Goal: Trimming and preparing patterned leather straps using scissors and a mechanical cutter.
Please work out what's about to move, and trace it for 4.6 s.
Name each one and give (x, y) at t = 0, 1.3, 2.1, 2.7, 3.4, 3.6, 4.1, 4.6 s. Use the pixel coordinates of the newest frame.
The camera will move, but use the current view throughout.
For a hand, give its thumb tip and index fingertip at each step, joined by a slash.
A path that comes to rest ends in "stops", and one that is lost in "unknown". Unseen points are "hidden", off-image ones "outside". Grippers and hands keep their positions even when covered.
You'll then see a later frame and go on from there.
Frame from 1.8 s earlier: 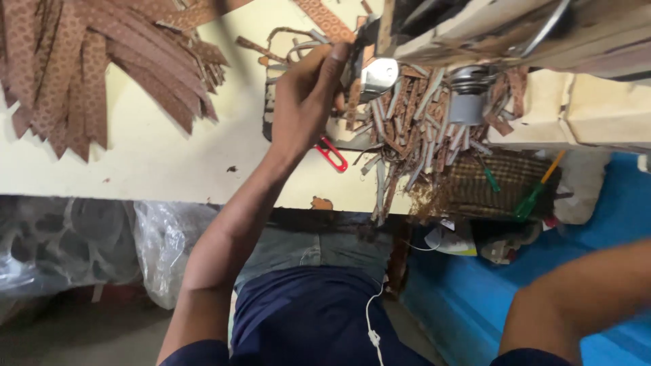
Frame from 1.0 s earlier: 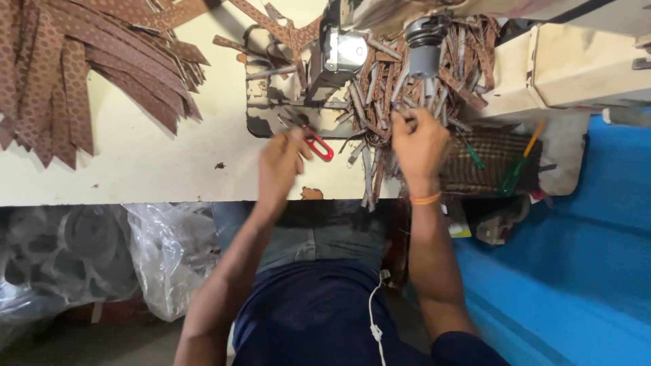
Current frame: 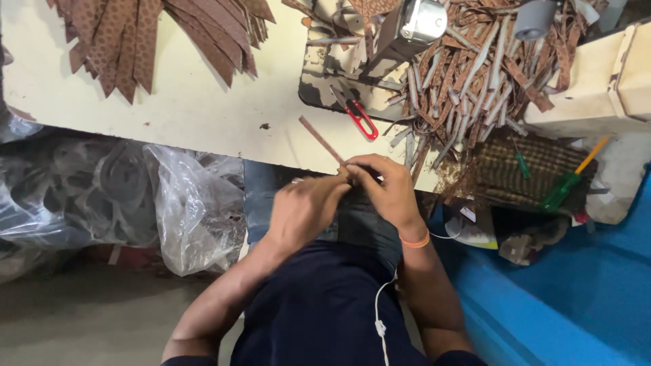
red thread snips: (356, 113) (330, 156) (331, 154) (376, 140) stops
thin brown leather strip: (328, 146) (318, 128) (317, 125) stops
left hand: (345, 185)/(344, 172) (301, 142)/(290, 141) stops
right hand: (351, 170)/(348, 163) (333, 153)/(340, 153) (337, 154)/(344, 158) (374, 139)/(382, 134) (361, 114)/(364, 118) (336, 162)/(336, 163) (349, 118)/(345, 117) (339, 121)/(343, 120)

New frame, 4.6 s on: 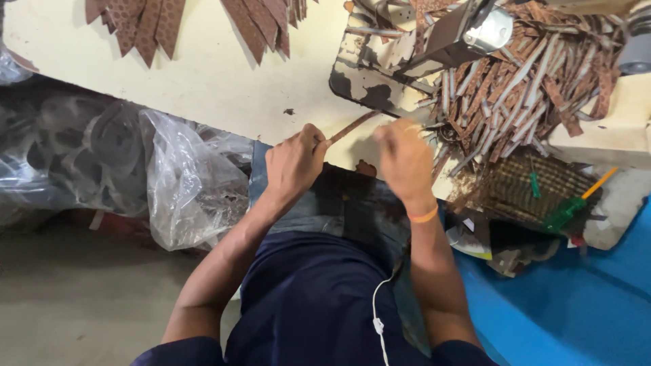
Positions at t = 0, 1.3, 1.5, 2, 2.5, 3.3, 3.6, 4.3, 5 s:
thin brown leather strip: (348, 128) (364, 121) (362, 126) (371, 114) (393, 145) (422, 169) (421, 176) (420, 179) (441, 140)
V-shaped patterned leather strap: hidden hidden outside (389, 154) (417, 148) (429, 210) (427, 216) (423, 214) (436, 173)
left hand: (328, 143)/(318, 141) outside outside (366, 144)/(363, 131) (393, 131)/(392, 120) (407, 189)/(410, 185) (406, 200)/(405, 185) (406, 202)/(399, 190) (423, 155)/(417, 135)
right hand: (380, 130)/(384, 130) (360, 140)/(352, 132) (358, 139)/(352, 131) (375, 137)/(360, 130) (392, 170)/(393, 159) (431, 171)/(434, 168) (432, 177)/(434, 168) (432, 165)/(454, 152) (427, 178)/(447, 152)

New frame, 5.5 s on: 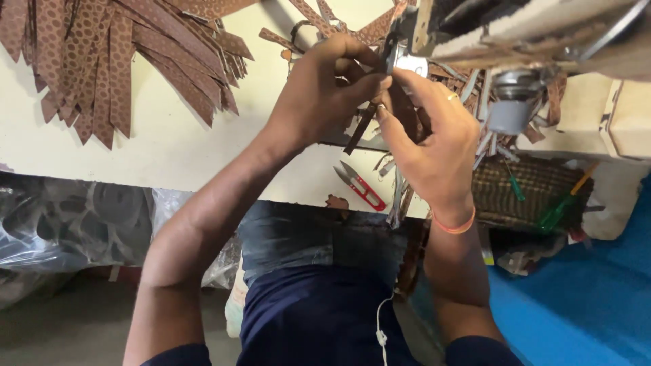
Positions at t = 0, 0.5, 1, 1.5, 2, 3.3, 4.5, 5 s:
thin brown leather strip: (361, 127) (368, 119) (374, 113) (365, 21) (360, 33) hidden hidden hidden
V-shaped patterned leather strap: (399, 104) (396, 86) (396, 70) (374, 74) (376, 86) (397, 80) (359, 29) (369, 27)
left hand: (383, 86)/(373, 69) (382, 81)/(370, 55) (374, 78)/(379, 31) (368, 93)/(367, 47) (365, 101)/(366, 63) (234, 129)/(234, 112) (370, 95)/(368, 54) (369, 88)/(365, 55)
right hand: (384, 107)/(399, 76) (389, 99)/(404, 66) (395, 91)/(414, 57) (434, 135)/(452, 118) (350, 197)/(356, 181) (348, 142)/(338, 144) (417, 119)/(427, 87) unknown

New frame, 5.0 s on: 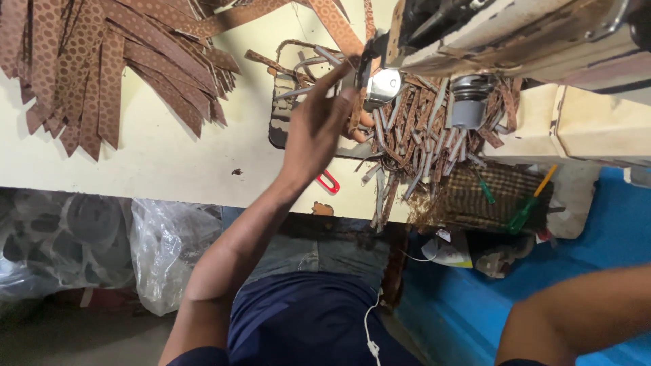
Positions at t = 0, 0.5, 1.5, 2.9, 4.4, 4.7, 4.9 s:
red thread snips: (324, 179) (324, 179) (324, 179) (309, 205) (352, 163) stops
thin brown leather strip: hidden hidden (336, 168) (291, 183) (275, 207) (307, 203) (318, 188)
V-shaped patterned leather strap: (348, 43) (302, 17) hidden hidden hidden hidden hidden
left hand: (351, 96)/(345, 68) (317, 24)/(320, 47) (331, 187)/(333, 171) (273, 193)/(263, 197) (252, 189)/(252, 184) (43, 4)/(28, 1) (31, 9)/outside

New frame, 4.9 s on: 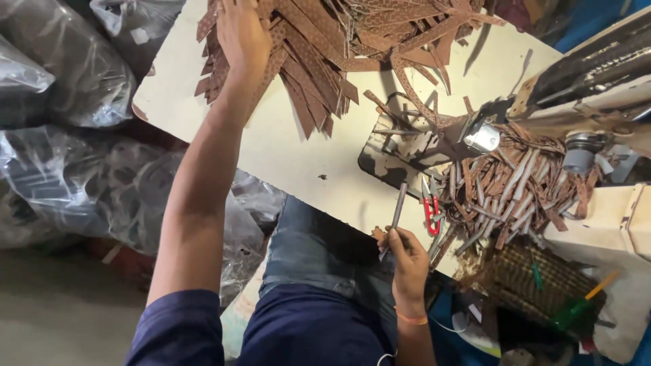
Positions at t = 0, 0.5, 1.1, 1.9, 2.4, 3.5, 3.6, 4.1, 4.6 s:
thin brown leather strip: (396, 218) (395, 218) (394, 219) (409, 234) (409, 250) (407, 230) (413, 220) (432, 191) (439, 172)
V-shaped patterned leather strap: (275, 49) (393, 198) (408, 223) (408, 264) (407, 281) (410, 269) (415, 251) (468, 179) (472, 164)
left hand: (262, 18)/(254, 2) (373, 196)/(377, 187) (393, 215)/(396, 207) (393, 258)/(399, 247) (397, 267)/(396, 258) (397, 248)/(392, 237) (403, 238)/(398, 222) (462, 161)/(454, 140) (459, 146)/(452, 130)
right hand: (392, 236)/(386, 231) (397, 222)/(391, 215) (390, 258)/(391, 247) (415, 242)/(415, 233) (416, 248)/(423, 243) (417, 243)/(426, 233) (411, 248)/(423, 235) (463, 180)/(484, 152) (464, 162)/(482, 143)

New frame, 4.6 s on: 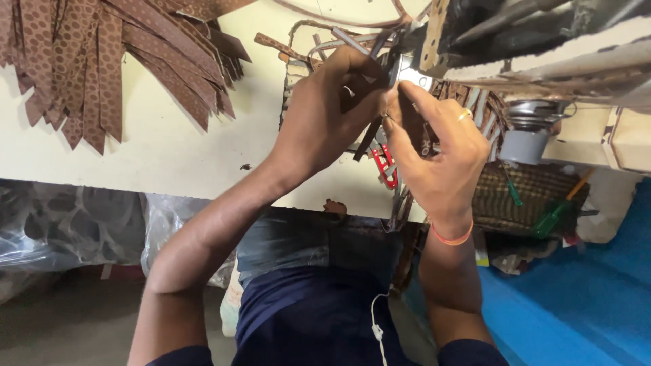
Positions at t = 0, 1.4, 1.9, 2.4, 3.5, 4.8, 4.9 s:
V-shaped patterned leather strap: (407, 114) (388, 93) (378, 92) (375, 98) (371, 83) (371, 18) outside
short grey-backed leather strip: hidden hidden (386, 182) (343, 139) hidden hidden hidden
left hand: (383, 94)/(370, 72) (370, 149)/(355, 97) (317, 122)/(321, 102) (289, 138)/(288, 129) (367, 115)/(372, 87) (378, 38)/(382, 63) (377, 16)/(381, 46)
right hand: (395, 117)/(409, 86) (376, 175)/(385, 160) (380, 183)/(386, 180) (355, 145)/(341, 163) (402, 138)/(406, 97) (528, 102)/(547, 78) (513, 90)/(531, 67)

